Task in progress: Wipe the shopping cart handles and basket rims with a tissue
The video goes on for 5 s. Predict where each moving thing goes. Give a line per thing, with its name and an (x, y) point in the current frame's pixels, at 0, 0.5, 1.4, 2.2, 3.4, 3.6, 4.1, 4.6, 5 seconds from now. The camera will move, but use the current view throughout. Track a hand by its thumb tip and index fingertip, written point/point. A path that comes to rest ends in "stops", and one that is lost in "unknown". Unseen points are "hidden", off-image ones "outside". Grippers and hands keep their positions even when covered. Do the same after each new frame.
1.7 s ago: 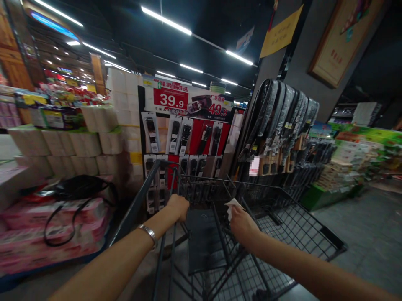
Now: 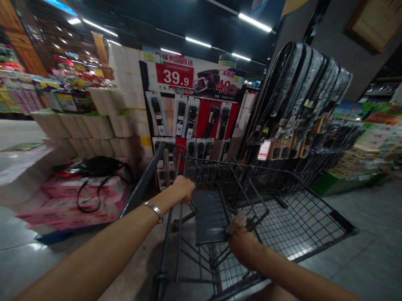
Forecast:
white tissue: (237, 222) (237, 227) (240, 165) (238, 161) (244, 217) (242, 229) (160, 239) (166, 260) (177, 230)
left hand: (191, 202)/(190, 194) (191, 201)/(189, 194) (187, 202)/(185, 194) (185, 201)/(183, 193) (191, 195)/(187, 188) (187, 189)/(185, 185) (178, 191)/(169, 190) (179, 191)/(169, 192) (179, 186)/(169, 188)
right hand: (238, 249)/(235, 249) (241, 234)/(235, 235) (238, 163)/(233, 164) (238, 162)/(231, 158) (249, 234)/(236, 241) (250, 238)/(234, 223) (165, 256)/(148, 244) (168, 288)/(158, 275) (188, 238)/(174, 222)

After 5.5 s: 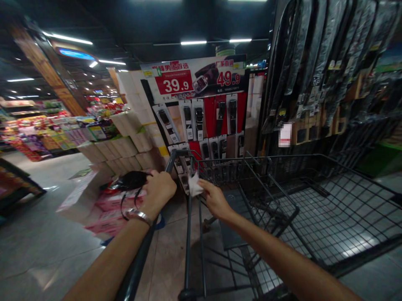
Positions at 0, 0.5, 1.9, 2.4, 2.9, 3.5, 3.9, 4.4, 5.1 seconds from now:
white tissue: (195, 185) (195, 210) hidden (214, 185) (214, 199) (214, 212) (218, 217) (192, 221) (191, 179)
left hand: (178, 180)/(169, 176) (176, 183)/(168, 183) stops
right hand: (205, 191)/(193, 183) (207, 237)/(191, 211) unknown

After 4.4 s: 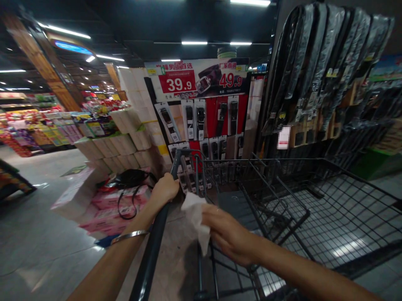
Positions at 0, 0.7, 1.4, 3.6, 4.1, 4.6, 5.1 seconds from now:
white tissue: (197, 217) (193, 178) (196, 179) hidden hidden hidden (229, 267)
left hand: (182, 181)/(174, 181) (178, 180)/(172, 182) (181, 180)/(174, 180) (193, 203)/(206, 188) (199, 187)/(200, 189) (201, 182)/(200, 179) (201, 190)/(201, 181)
right hand: (212, 228)/(197, 230) (191, 175)/(188, 176) (191, 194)/(189, 198) unknown

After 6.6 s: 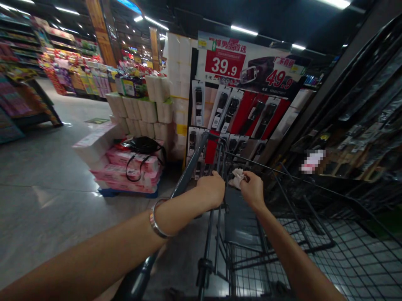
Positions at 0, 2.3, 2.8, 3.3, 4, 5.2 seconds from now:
white tissue: (237, 177) (227, 176) (214, 159) (215, 152) (231, 142) (244, 160)
left hand: (223, 195)/(217, 184) (215, 208)/(216, 173) unknown
right hand: (241, 177)/(236, 175) (219, 174)/(220, 173) (218, 160)/(214, 160) (216, 150)/(214, 150) (231, 135)/(235, 134) (242, 161)/(245, 157)

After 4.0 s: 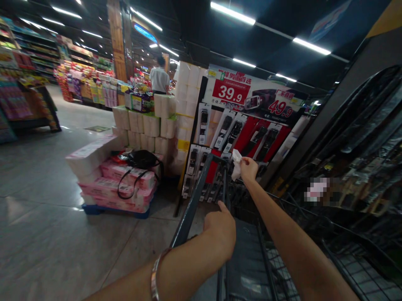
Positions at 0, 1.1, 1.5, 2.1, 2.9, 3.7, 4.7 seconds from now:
white tissue: (236, 165) (248, 185) (253, 187) (235, 176) (257, 180) (229, 188) (232, 202)
left hand: (218, 240)/(223, 203) (221, 235)/(223, 203) (221, 228)/(225, 203) (219, 222)/(221, 202) (222, 223)/(223, 202) (222, 218)/(221, 201) (225, 218)/(221, 202)
right hand: (237, 158)/(240, 157) (247, 185)/(250, 182) (250, 189)/(254, 185) (231, 184)/(233, 179) (253, 183)/(257, 180) (220, 190)/(223, 186) (225, 209)/(228, 204)

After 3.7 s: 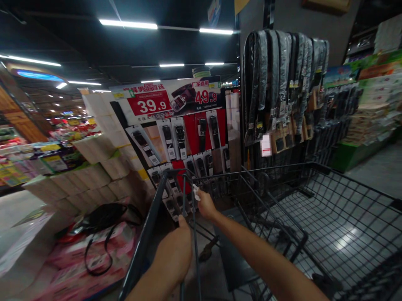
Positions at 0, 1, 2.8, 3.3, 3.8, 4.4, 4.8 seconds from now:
white tissue: (197, 193) (208, 202) hidden (222, 238) (238, 291) (222, 296) (223, 294)
left hand: (178, 238)/(181, 218) (182, 235)/(181, 219) (184, 240)/(184, 217) (199, 240)/(192, 226) (198, 238)/(190, 227) (192, 235)/(188, 218) (197, 235)/(190, 226)
right hand: (188, 201)/(190, 195) (204, 213)/(206, 207) (208, 243)/(208, 233) (220, 257)/(219, 248) outside outside outside

